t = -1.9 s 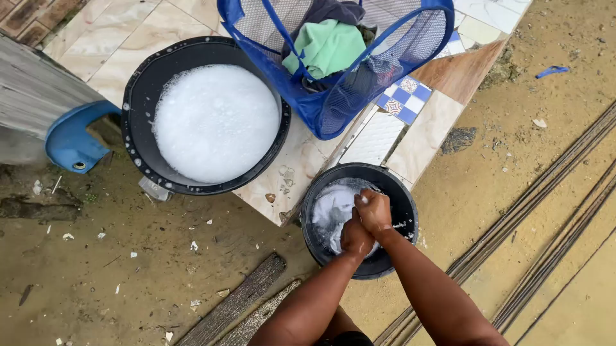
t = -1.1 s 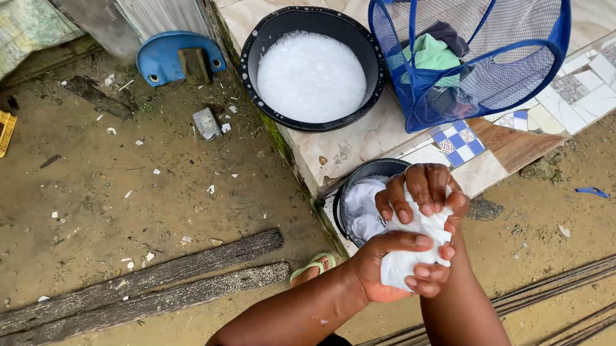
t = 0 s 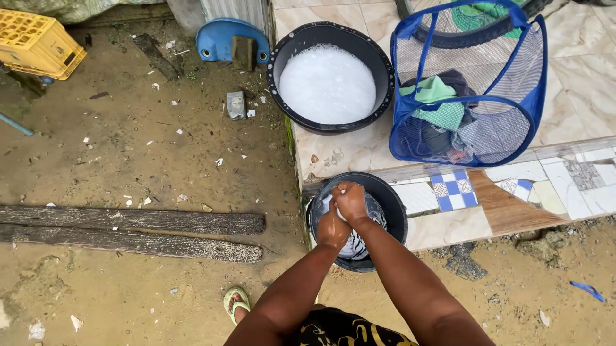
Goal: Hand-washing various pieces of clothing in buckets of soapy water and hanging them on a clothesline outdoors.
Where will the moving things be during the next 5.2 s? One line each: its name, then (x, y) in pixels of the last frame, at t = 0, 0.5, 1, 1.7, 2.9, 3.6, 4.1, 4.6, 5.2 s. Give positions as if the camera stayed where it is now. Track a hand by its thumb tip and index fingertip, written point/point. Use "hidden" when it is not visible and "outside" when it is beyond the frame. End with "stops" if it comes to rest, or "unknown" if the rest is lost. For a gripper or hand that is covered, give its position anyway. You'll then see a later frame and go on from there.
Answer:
white tank top: (339, 208) (234, 225) (38, 339) outside outside outside outside outside outside
left hand: (349, 217)/(334, 199) (252, 226)/(230, 222) outside outside outside outside outside outside outside
right hand: (335, 189)/(337, 198) (215, 195)/(218, 203) (34, 286)/(38, 274) outside outside outside outside outside outside

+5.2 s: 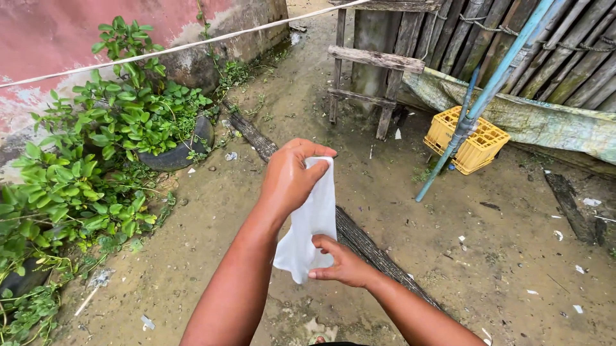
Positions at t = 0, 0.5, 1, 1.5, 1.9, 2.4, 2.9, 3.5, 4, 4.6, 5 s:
white tank top: (310, 223) (287, 183) (291, 207) (324, 174) (313, 147) (290, 76) (311, 66) (320, 106) (290, 103) (295, 104) (286, 114)
left hand: (323, 163)/(329, 152) (224, 133)/(224, 124) (235, 177)/(242, 163) (235, 179)/(238, 171) (181, 129)/(178, 123) (196, 20)/outside (224, 75)/(197, 64) (200, 97)/(201, 100) (188, 91)/(175, 85) (259, 126)/(247, 123) (372, 128)/(350, 115)
right hand: (308, 276)/(305, 254) (357, 223)/(356, 221) (378, 203)/(381, 178) (430, 119)/(428, 124) (452, 67)/(447, 71) outside (407, 34)/(414, 33) (412, 45)/(422, 35) (412, 28)/(418, 24) (418, 30)/(425, 36) (419, 32)/(423, 39)

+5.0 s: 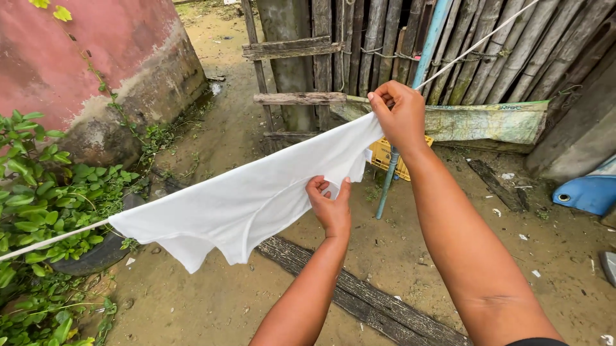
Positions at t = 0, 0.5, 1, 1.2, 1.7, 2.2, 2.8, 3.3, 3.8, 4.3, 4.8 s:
white tank top: (260, 197) (252, 200) (245, 202) (246, 206) (218, 185) hidden hidden hidden hidden hidden hidden
left hand: (349, 184)/(324, 177) (353, 213)/(323, 183) (318, 219)/(317, 214) (325, 235)/(322, 221) (436, 328)/(435, 306) outside outside unknown
right hand: (372, 96)/(378, 100) (355, 207)/(351, 199) (359, 211)/(360, 207) (358, 219)/(357, 214) (453, 335)/(449, 329) outside unknown

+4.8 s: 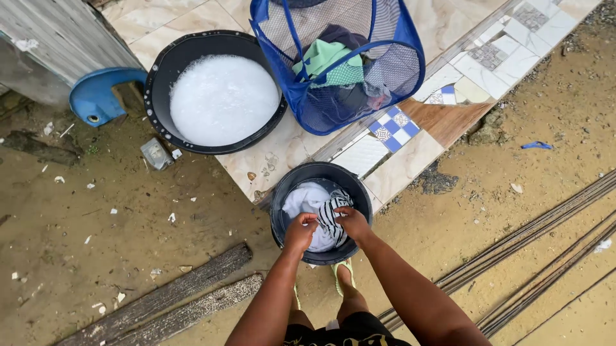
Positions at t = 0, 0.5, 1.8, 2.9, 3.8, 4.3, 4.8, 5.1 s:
black-and-white striped garment: (334, 215) (337, 211) (325, 220) (334, 216) (344, 210) (309, 233) (264, 261) outside
left hand: (317, 222)/(316, 217) (313, 206)/(311, 205) (305, 194)/(312, 193) (340, 201)/(341, 202) (355, 199)/(345, 192) (339, 206)/(325, 206) (267, 281)/(245, 275) outside
right hand: (335, 218)/(333, 210) (331, 194)/(331, 181) (327, 206)/(330, 202) (299, 181)/(309, 182) (316, 185)/(326, 187) (316, 192)/(324, 194) (247, 260)/(240, 260) outside

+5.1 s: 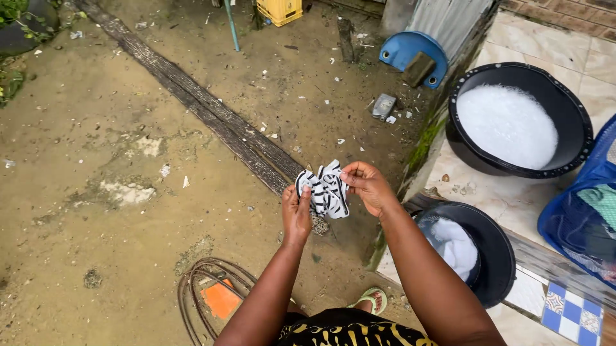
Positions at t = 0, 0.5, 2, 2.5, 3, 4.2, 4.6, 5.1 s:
black-and-white striped garment: (323, 192) (227, 199) (125, 107) (85, 75) (54, 33) (33, 40) (16, 49) outside
left hand: (309, 188)/(312, 183) (199, 178)/(198, 179) (63, 72)/(81, 64) (0, 29)/(27, 24) (28, 40)/(34, 49) outside outside outside
right hand: (344, 175)/(345, 174) (213, 170)/(221, 161) (104, 60)/(107, 63) (65, 55)/(59, 52) outside outside outside outside

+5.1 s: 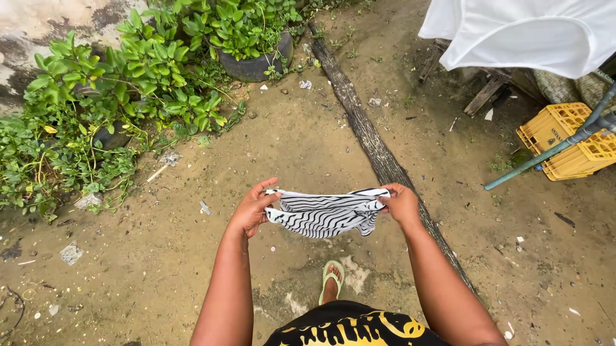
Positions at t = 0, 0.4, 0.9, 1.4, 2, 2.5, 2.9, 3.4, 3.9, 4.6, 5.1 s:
black-and-white striped garment: (325, 213) (319, 192) (323, 129) (300, 27) (306, 3) (309, 19) (271, 12) (261, 3) (248, 13) hidden hidden
left hand: (278, 197)/(276, 181) (274, 165)/(274, 148) (254, 87)/(251, 68) outside outside outside outside outside (335, 169)/(345, 161) outside outside
right hand: (380, 196)/(380, 188) (386, 171)/(385, 171) (386, 101)/(385, 86) outside outside (395, 11)/(400, 11) outside outside (398, 191)/(399, 193) outside outside

